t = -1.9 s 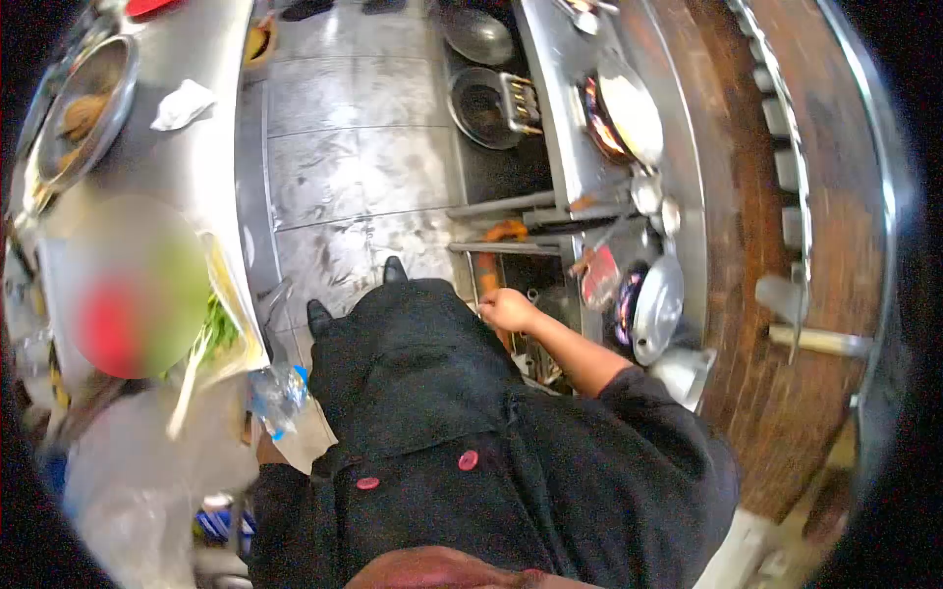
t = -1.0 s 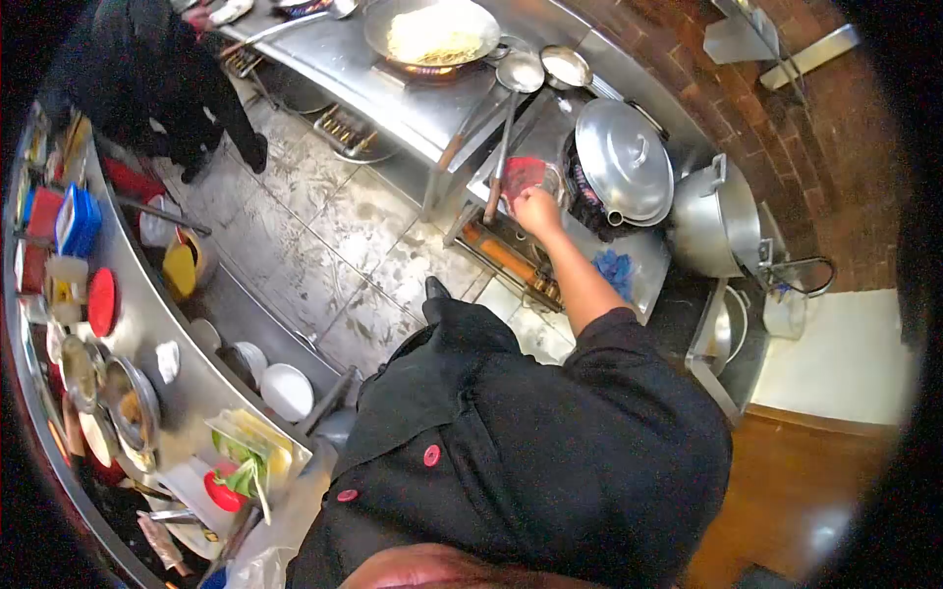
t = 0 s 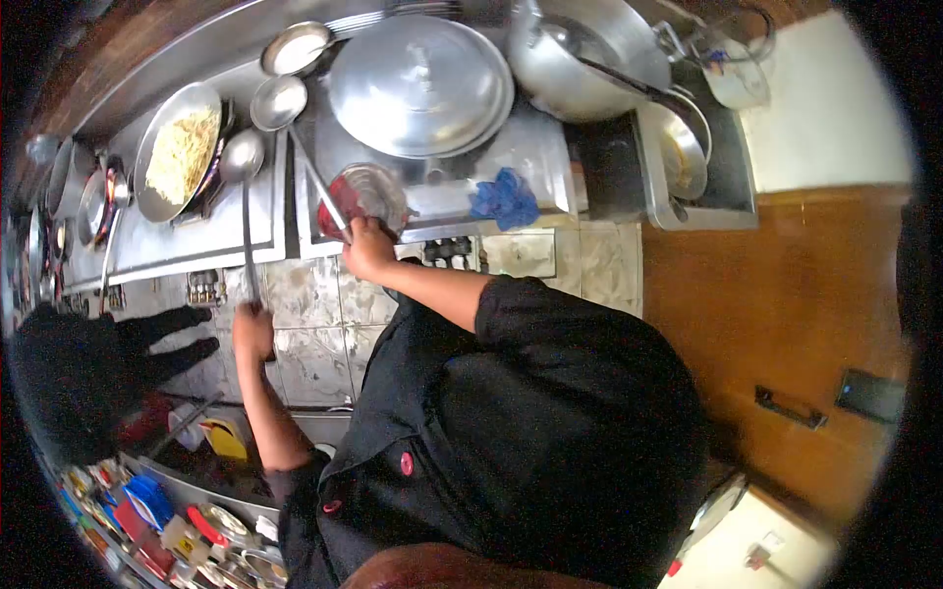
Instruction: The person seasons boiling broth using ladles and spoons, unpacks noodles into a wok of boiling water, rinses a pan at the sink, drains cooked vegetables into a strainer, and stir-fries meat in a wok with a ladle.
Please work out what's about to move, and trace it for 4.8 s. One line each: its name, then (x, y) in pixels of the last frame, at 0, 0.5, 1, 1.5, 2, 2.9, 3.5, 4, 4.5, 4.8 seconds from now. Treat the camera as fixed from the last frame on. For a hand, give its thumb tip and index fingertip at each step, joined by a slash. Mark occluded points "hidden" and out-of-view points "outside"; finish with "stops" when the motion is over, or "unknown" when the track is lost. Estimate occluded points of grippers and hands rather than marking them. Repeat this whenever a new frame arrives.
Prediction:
long steel ladle with wooden grip: (246, 221) (368, 301) (629, 182) (643, 136) (659, 123) (639, 104) (625, 139) (630, 248) (497, 343) (392, 374)
long steel ladle with dark wooden grip: (309, 165) (304, 186) stops
curved metal faucet spout: (754, 21) (748, 33) (740, 47) (732, 61) (746, 39) (746, 39) (731, 15) stops
left hand: (266, 308)/(259, 307) (378, 484)/(370, 468) (681, 237)/(674, 224) (703, 197)/(700, 189) (723, 181)/(722, 171) (706, 166)/(703, 158) (706, 227)/(702, 227) (699, 366)/(693, 368) (601, 458)/(592, 460) (493, 479)/(486, 484)
right hand: (347, 242)/(356, 226) (654, 219)/(653, 212) (669, 37)/(660, 35) (766, 54)/(764, 44) (694, 77)/(688, 74) (710, 62)/(696, 63) (732, 43)/(725, 46) (663, 42)/(659, 45) (724, 82)/(704, 78) (617, 202)/(603, 201)

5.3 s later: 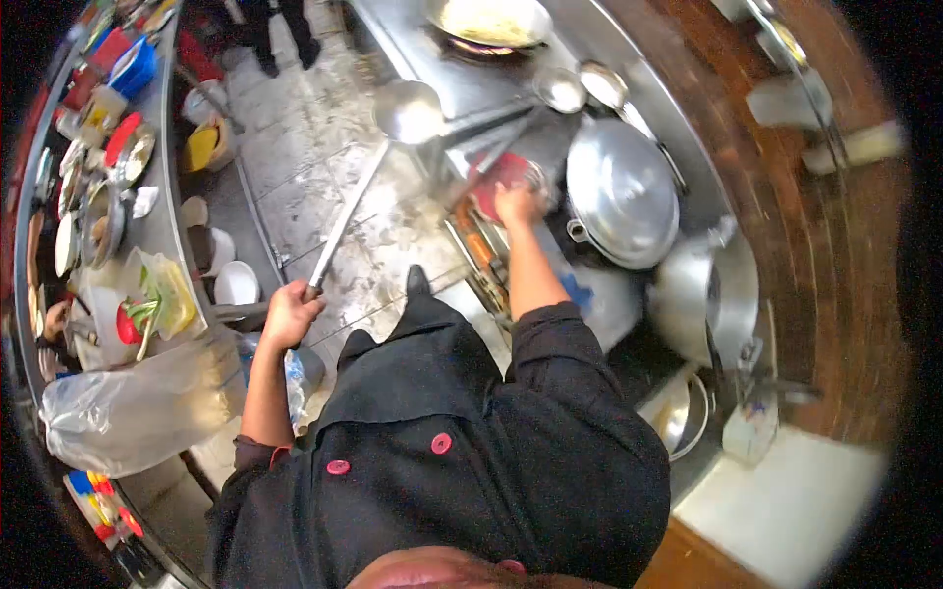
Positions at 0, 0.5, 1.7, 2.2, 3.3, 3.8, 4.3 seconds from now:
long steel ladle with wooden grip: (358, 188) (322, 158) (302, 130) (281, 125) (308, 73) (415, 96) (473, 100)
long steel ladle with dark wooden grip: (508, 141) (508, 141) (508, 141) (508, 141) (508, 141) (500, 125) (604, 264)
domed metal wok lid: (622, 191) (622, 191) (617, 31) (482, 12) (493, 14) stops
round red pot holder: (508, 184) (574, 170) (664, 34) outside (506, 0) stops
left hand: (321, 300)/(312, 301) (278, 241)/(271, 240) (251, 167)/(249, 167) (234, 165)/(235, 164) (244, 146)/(244, 147) (333, 135)/(330, 135) (409, 127)/(404, 127)
right hand: (500, 185)/(520, 181) (587, 151)/(606, 149) (662, 11)/(675, 26) outside (437, 167)/(440, 175) (435, 151)/(434, 156) (489, 329)/(491, 333)

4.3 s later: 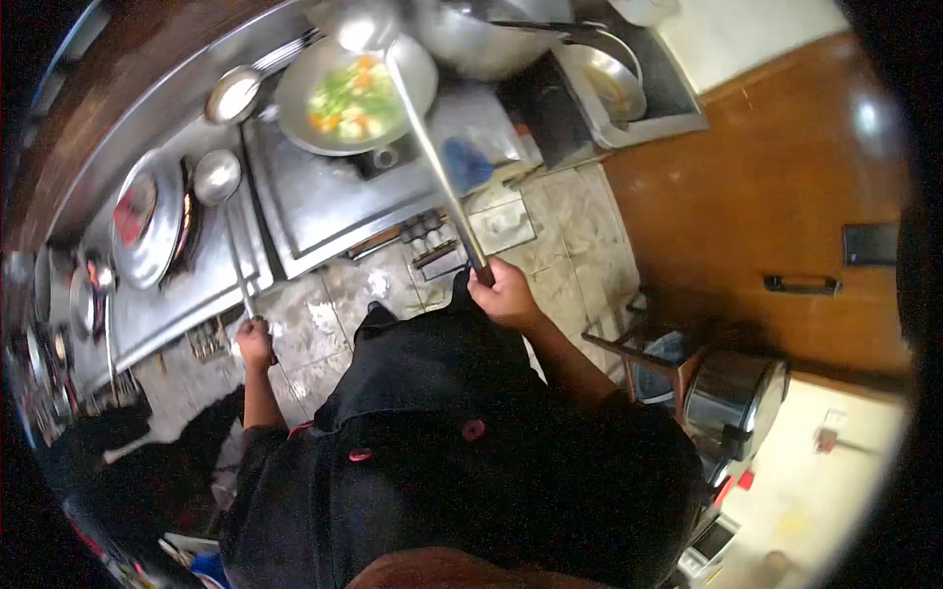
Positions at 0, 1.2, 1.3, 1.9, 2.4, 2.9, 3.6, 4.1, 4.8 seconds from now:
long steel ladle with wooden grip: (236, 250) (367, 221) stops
long steel ladle with dark wooden grip: (424, 140) (558, 42) (559, 32) (597, 86) (582, 65) (604, 27) (597, 10) (585, 8) (579, 36)
left hand: (261, 317)/(262, 324) (606, 131)/(587, 121) (605, 115)/(590, 110) (625, 104)/(616, 104) (614, 82)/(605, 91) (642, 41)/(632, 43) (625, 14)/(622, 9) (622, 22)/(618, 21) (631, 61)/(618, 65)
right hand: (472, 280)/(477, 278) (580, 153)/(575, 132) (638, 160)/(621, 139) outside outside (611, 16)/(600, 13) outside outside (595, 6)/(588, 2)

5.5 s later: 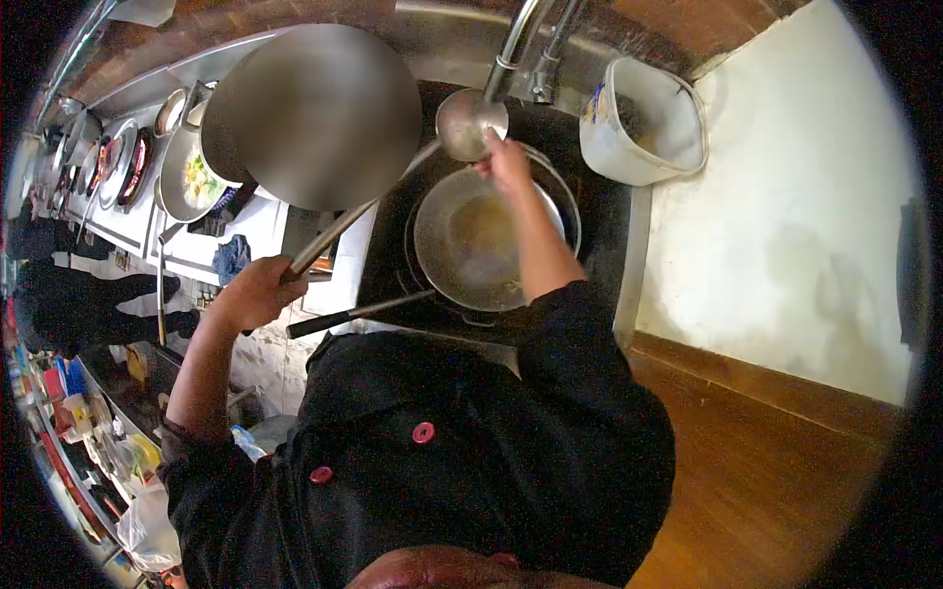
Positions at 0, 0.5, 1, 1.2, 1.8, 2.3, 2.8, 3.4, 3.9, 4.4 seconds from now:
long steel ladle with dark wooden grip: (390, 184) (382, 188) (387, 162) (403, 166) (293, 272) (312, 266) (335, 230) (298, 224) (237, 339) (133, 334)
curved metal faucet spout: (514, 41) (514, 41) (514, 41) (514, 41) (514, 41) (514, 41) (514, 41) (536, 9) outside outside
left hand: (303, 285)/(286, 283) (283, 269)/(268, 261) (274, 220)/(269, 215) (311, 259)/(302, 255) (283, 294)/(286, 288) (314, 308)/(316, 299) (289, 291)/(282, 285) (244, 334)/(235, 334) (214, 425)/(208, 416) (205, 410)/(205, 402)
right hand: (488, 126)/(481, 139) (477, 138)/(476, 136) (475, 121)/(478, 114) (506, 117)/(495, 118) (479, 124)/(478, 122) (520, 129)/(496, 125) (460, 131)/(458, 126) (507, 53)/(525, 45) (426, 80)/(416, 81) (278, 206)/(284, 206)

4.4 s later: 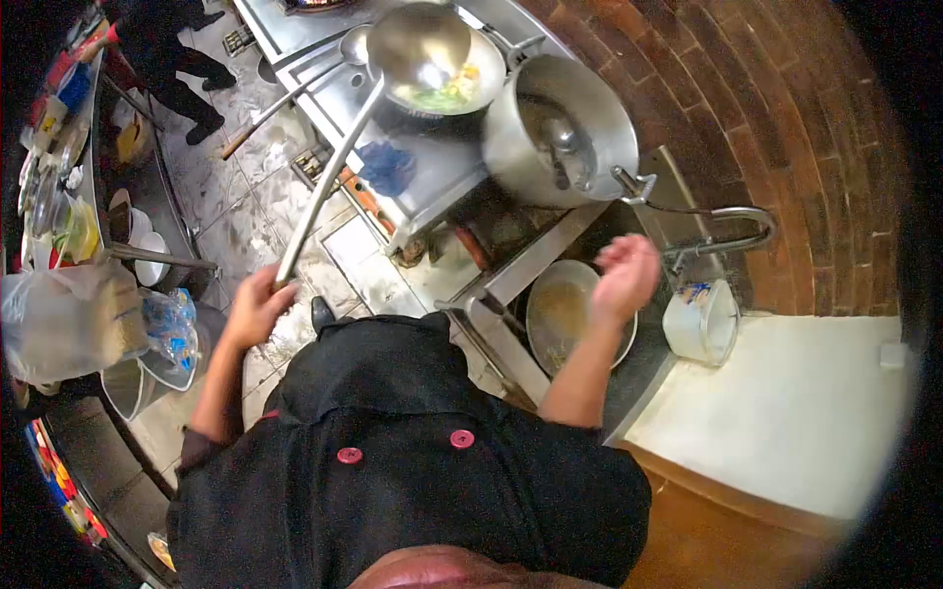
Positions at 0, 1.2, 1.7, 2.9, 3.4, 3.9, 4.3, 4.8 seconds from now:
long steel ladle with wooden grip: (295, 94) (295, 94) (295, 94) (267, 54) stops
long steel ladle with dark wooden grip: (351, 140) (456, 77) (434, 109) (310, 95) (326, 66) stops
left hand: (295, 286)/(294, 275) (224, 342)/(225, 340) (229, 142)/(231, 136) (215, 99)/(222, 90) (147, 198)/(145, 188) unknown
right hand: (629, 235)/(618, 233) (449, 116)/(460, 99) (426, 157)/(435, 123) (275, 125)/(283, 119) (266, 99)/(276, 83) (147, 178)/(149, 171) (145, 223)/(148, 216) (156, 199)/(159, 193)

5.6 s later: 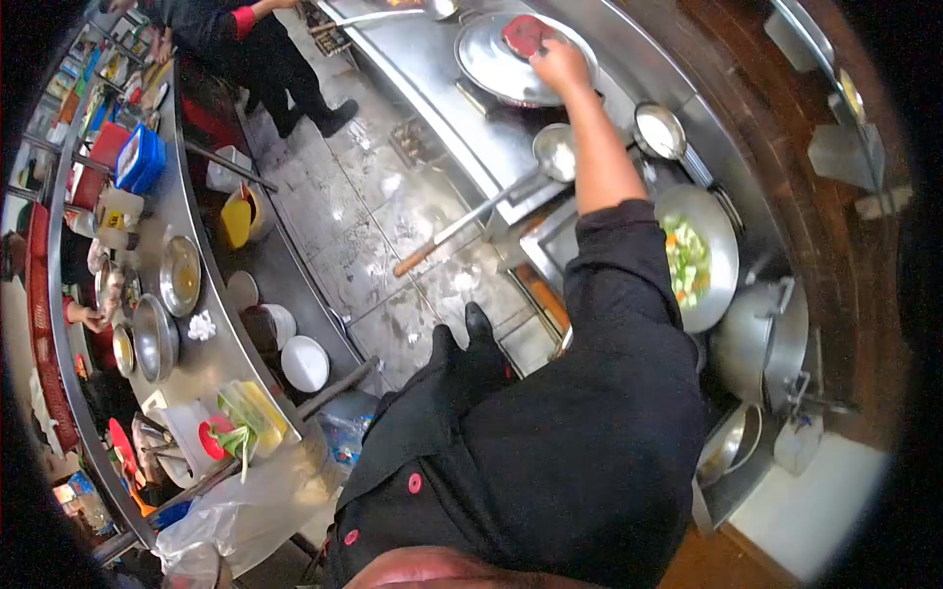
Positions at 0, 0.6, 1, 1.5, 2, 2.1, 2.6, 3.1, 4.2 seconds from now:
round red pot holder: (530, 37) (553, 18) (649, 126) (665, 382) (682, 302) (672, 298) (662, 367) (688, 544) (770, 532)
steel vegetable wok: (690, 259) (690, 259) (690, 259) (690, 259) (693, 248) (686, 240) (682, 310) (710, 502) (777, 506)
mesh strainer with red handle: (195, 469) (273, 331) (321, 284) (315, 97) (498, 100) (485, 116) (391, 226) (679, 459) (770, 479)
right hand: (533, 54)/(546, 39) (552, 4)/(549, 6) (696, 127)/(662, 91) (708, 396)/(709, 378) (718, 304)/(707, 291) (698, 295)/(694, 290) (687, 386)/(689, 379) (692, 552)/(700, 545) (776, 533)/(777, 531)

